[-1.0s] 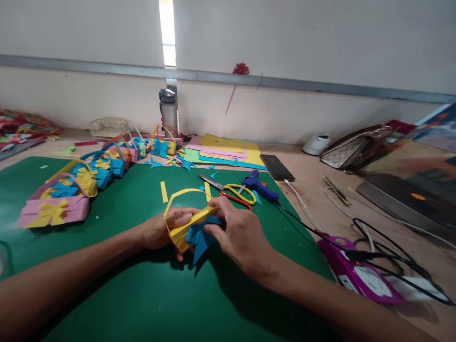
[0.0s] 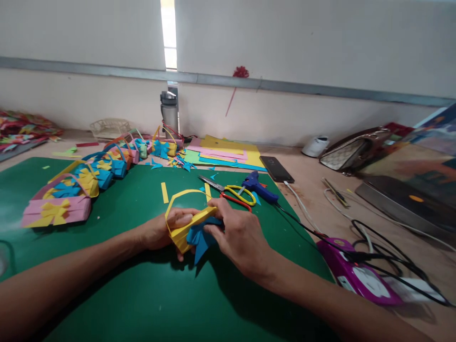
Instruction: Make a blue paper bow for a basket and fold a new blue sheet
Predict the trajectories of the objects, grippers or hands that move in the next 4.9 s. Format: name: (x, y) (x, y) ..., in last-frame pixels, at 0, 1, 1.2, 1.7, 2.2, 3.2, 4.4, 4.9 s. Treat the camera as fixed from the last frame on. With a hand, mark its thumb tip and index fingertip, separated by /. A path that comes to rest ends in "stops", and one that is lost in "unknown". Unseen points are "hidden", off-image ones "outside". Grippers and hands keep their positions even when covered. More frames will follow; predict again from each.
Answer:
yellow paper basket with blue bow: (194, 231) (193, 225) (195, 225) (196, 227) (194, 225) (180, 160) (160, 150) (160, 153)
left hand: (194, 215)/(209, 220) (189, 206)/(206, 219) (190, 210)/(207, 219) (193, 214)/(204, 224) (187, 207)/(205, 220) (163, 165)/(162, 163) (195, 172)/(194, 165) (193, 171)/(191, 165)
right hand: (207, 226)/(206, 204) (213, 207)/(220, 181) (207, 220)/(211, 183) (205, 224)/(207, 185) (214, 203)/(212, 183) (192, 149)/(197, 152) (165, 140)/(166, 141) (164, 145)/(166, 145)

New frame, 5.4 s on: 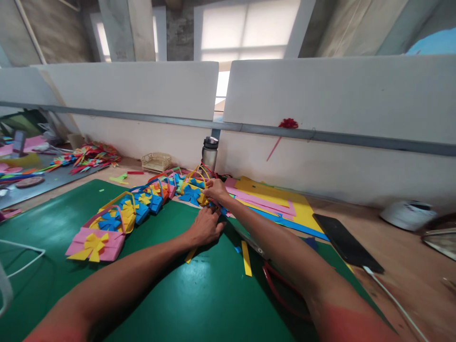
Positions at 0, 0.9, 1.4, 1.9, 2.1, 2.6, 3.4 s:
left hand: (225, 222)/(224, 212) (237, 227)/(234, 220) (248, 234)/(246, 227) unknown
right hand: (201, 185)/(203, 182) (272, 203)/(272, 198) (252, 215)/(252, 208) (239, 214)/(239, 208) (232, 213)/(232, 206) (233, 204)/(234, 200) (230, 207)/(229, 204)

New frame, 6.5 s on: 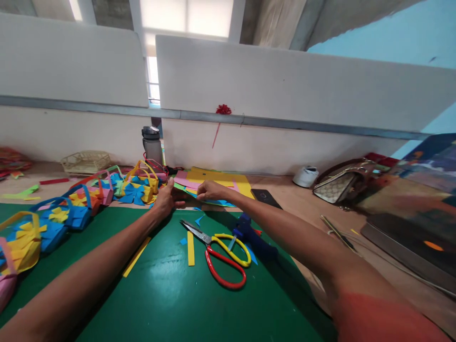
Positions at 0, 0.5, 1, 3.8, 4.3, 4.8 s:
light green paper sheet: (185, 189) (180, 188) (180, 189) hidden (180, 104) (175, 322)
right hand: (195, 199)/(194, 196) (182, 194)/(182, 191) (183, 194)/(182, 192) (196, 179)/(196, 180) (210, 215)/(207, 214) (301, 320)/(290, 261)

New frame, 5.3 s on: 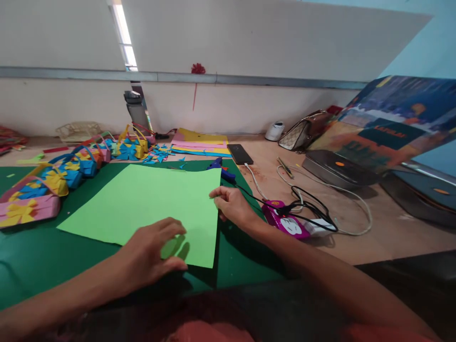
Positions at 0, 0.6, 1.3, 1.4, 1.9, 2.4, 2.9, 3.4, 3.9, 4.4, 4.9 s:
light green paper sheet: (153, 207) (147, 207) (146, 202) (144, 203) (143, 204) (134, 210) (138, 208) (159, 194) (145, 213) (151, 210) (151, 201)
left hand: (185, 256)/(186, 233) (195, 254)/(198, 255) (194, 237)/(186, 243) (194, 234)/(186, 242) (193, 231)/(188, 242) (197, 239)/(193, 238) (200, 244)/(202, 240) (163, 247)/(175, 241) (189, 221)/(190, 222) (195, 212)/(193, 212) (157, 267)/(159, 252)
right hand: (216, 201)/(209, 197) (212, 204)/(206, 198) (199, 216)/(196, 221) (198, 219)/(198, 224) (199, 220)/(205, 226) (196, 235)/(195, 219) (212, 214)/(211, 218) (228, 174)/(226, 174) (174, 292)/(174, 265) (170, 282)/(180, 286) (183, 239)/(186, 247)

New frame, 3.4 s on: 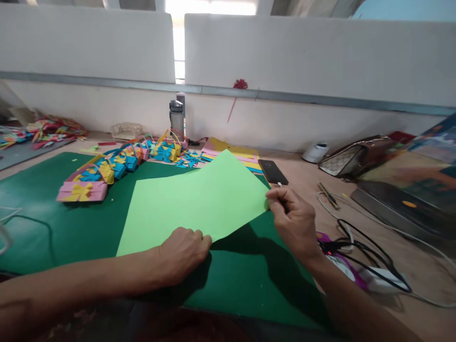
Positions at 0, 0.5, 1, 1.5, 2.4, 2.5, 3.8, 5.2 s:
light green paper sheet: (192, 201) (178, 218) (183, 216) (188, 209) (183, 209) (183, 209) (185, 213) (185, 216)
left hand: (188, 256)/(200, 253) (216, 235)/(218, 237) (223, 227)/(222, 227) (191, 278)/(191, 262) (189, 269)/(186, 269) (188, 269)/(186, 269) (195, 288)/(186, 304) (186, 306)/(181, 314)
right hand: (269, 196)/(265, 195) (203, 310)/(203, 280) (199, 298)/(206, 305) (214, 254)/(217, 264) (215, 256)/(214, 267) (215, 257)/(213, 267) (216, 276)/(211, 289) (214, 280)/(218, 290)

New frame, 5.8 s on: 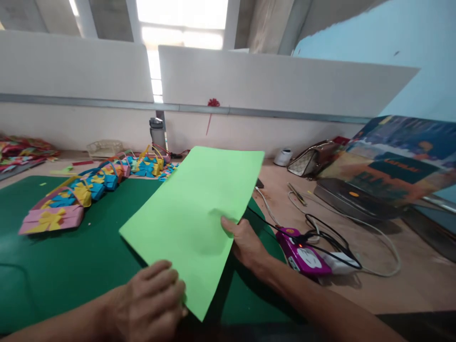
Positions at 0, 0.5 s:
light green paper sheet: (197, 211) (202, 190)
left hand: (178, 312)/(178, 317) (164, 207)/(167, 207)
right hand: (217, 216)/(213, 215) (223, 212)/(221, 201)

